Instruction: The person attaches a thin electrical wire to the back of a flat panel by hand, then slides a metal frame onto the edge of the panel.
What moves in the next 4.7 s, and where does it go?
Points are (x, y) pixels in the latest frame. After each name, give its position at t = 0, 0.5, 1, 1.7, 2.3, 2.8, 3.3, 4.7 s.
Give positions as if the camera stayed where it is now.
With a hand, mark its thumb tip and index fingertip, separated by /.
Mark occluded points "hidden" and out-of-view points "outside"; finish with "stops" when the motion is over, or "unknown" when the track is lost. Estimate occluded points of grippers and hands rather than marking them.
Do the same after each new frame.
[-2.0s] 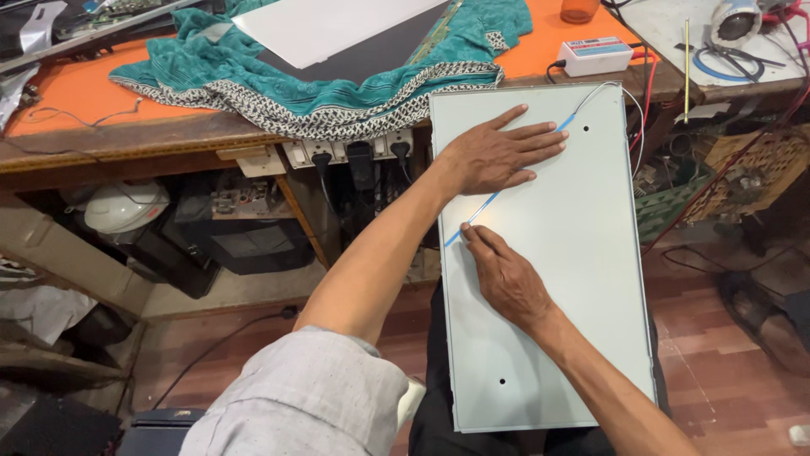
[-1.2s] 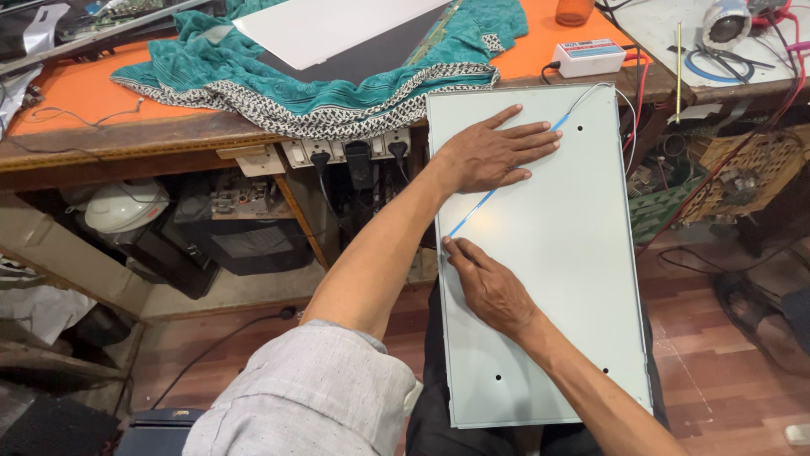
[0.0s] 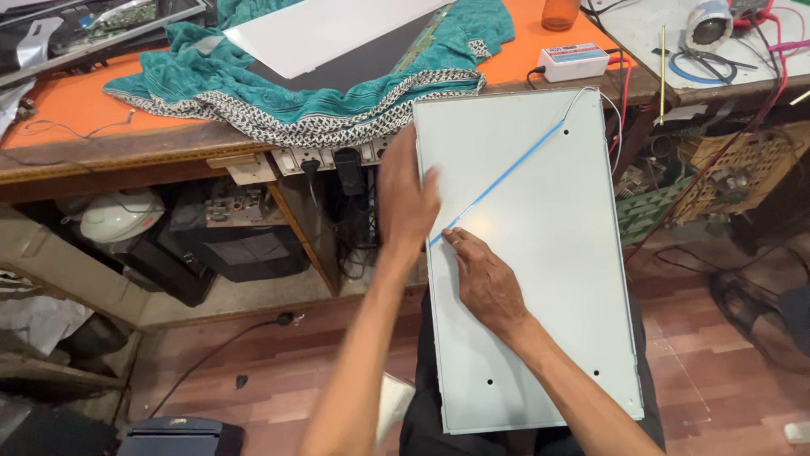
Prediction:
left hand: (437, 164)/(413, 121) (429, 244)/(427, 231) (436, 242)/(434, 239) (430, 252)/(427, 248) (427, 254)/(423, 250) (427, 253)/(425, 249) (430, 252)/(424, 248) (427, 257)/(430, 242)
right hand: (458, 251)/(454, 235) (459, 248)/(467, 229) (442, 236)/(477, 211) (504, 177)/(553, 154) (548, 136)/(604, 114) (564, 123)/(617, 106) (513, 167)/(572, 141) (433, 235)/(488, 206)

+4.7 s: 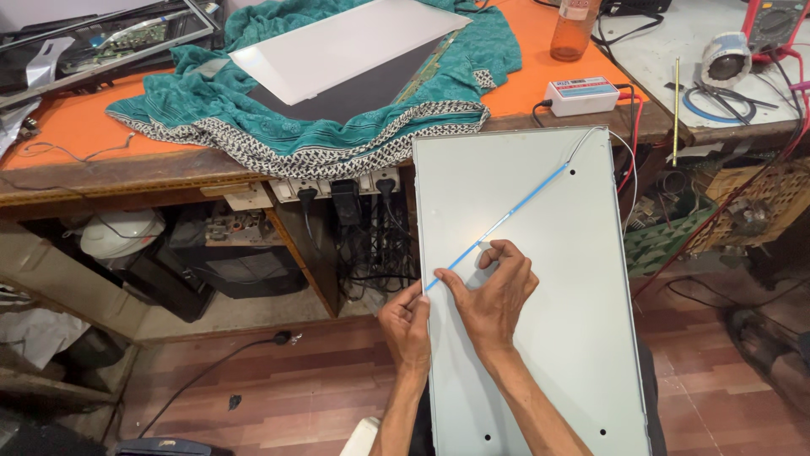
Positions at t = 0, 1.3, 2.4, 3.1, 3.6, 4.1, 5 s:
thin LED strip with wire: (497, 225) (508, 226) (504, 230) (505, 224) (505, 228) (515, 224) (587, 225)
blue backing film: (497, 225) (508, 226) (504, 230) (505, 224) (505, 228) (515, 224) (588, 217)
left hand: (428, 293)/(431, 277) (433, 283)/(437, 298) (429, 291)/(431, 301) (429, 283)/(403, 262) (438, 288)/(430, 275) (467, 267)/(465, 252) (578, 266)/(578, 240)
right hand: (434, 272)/(491, 245) (436, 279)/(497, 242) (538, 193)/(609, 166) (481, 250)/(472, 238) (490, 251)/(484, 242) (501, 237)/(500, 223) (596, 278)/(596, 251)

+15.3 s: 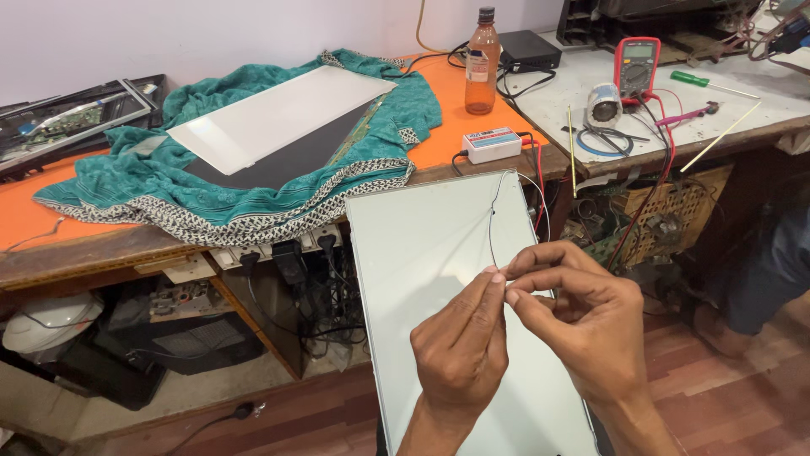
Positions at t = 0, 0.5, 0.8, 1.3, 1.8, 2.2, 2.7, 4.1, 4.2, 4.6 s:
thin LED strip with wire: (492, 255) (490, 255) (489, 255) (487, 256) (482, 253) (455, 239) (432, 222) (421, 223) stops
blue backing film: hidden hidden hidden hidden (484, 250) (463, 237) (498, 198) (714, 237) (643, 273) hidden
left hand: (497, 294)/(500, 270) (495, 293)/(500, 272) (494, 294)/(496, 272) (490, 293)/(491, 272) (465, 290)/(461, 271) (406, 282)/(401, 264) (353, 272)/(353, 259) (332, 264)/(338, 259) (329, 263)/(333, 258) (328, 253)/(331, 248)
right hand: (514, 294)/(507, 285) (512, 294)/(507, 285) (511, 296)/(504, 286) (503, 292)/(498, 286) (490, 273)/(484, 273) (509, 237)/(501, 242) (572, 175)/(567, 179) (759, 181)/(766, 169) (694, 218)/(703, 201) (554, 193)/(552, 180)

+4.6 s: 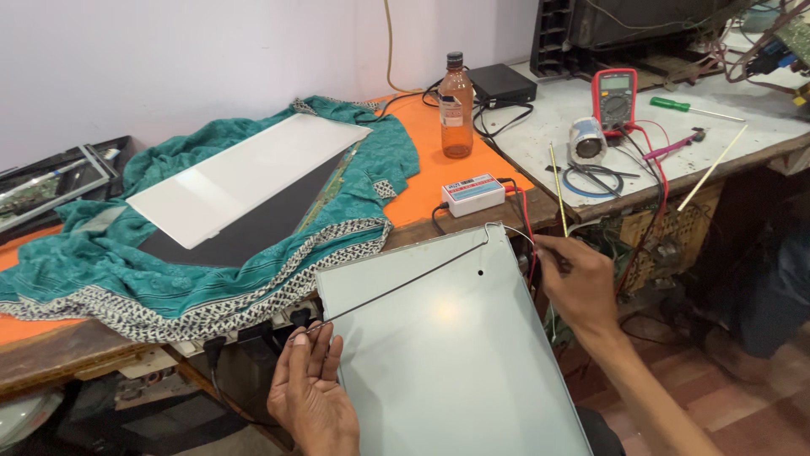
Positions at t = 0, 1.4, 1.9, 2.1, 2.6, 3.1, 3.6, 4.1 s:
grey metal back panel: (445, 370) (465, 364) (465, 367) (465, 369) (462, 370) (467, 369) (466, 372) (459, 365)
thin LED strip with wire: (395, 289) (438, 261) (439, 261) (438, 263) (430, 265) (433, 262) (422, 256) (425, 250)
left hand: (299, 338)/(302, 330) (341, 297)/(342, 290) (348, 292)/(350, 285) (347, 292)/(349, 285) (347, 290)/(350, 286) (344, 298)/(339, 289) (346, 293)/(330, 274) (339, 291)/(330, 273)
right hand: (541, 251)/(538, 236) (539, 255)/(553, 220) (532, 253)/(544, 229) (531, 248)/(534, 226) (514, 247)/(512, 239) (515, 244)/(509, 236) stops

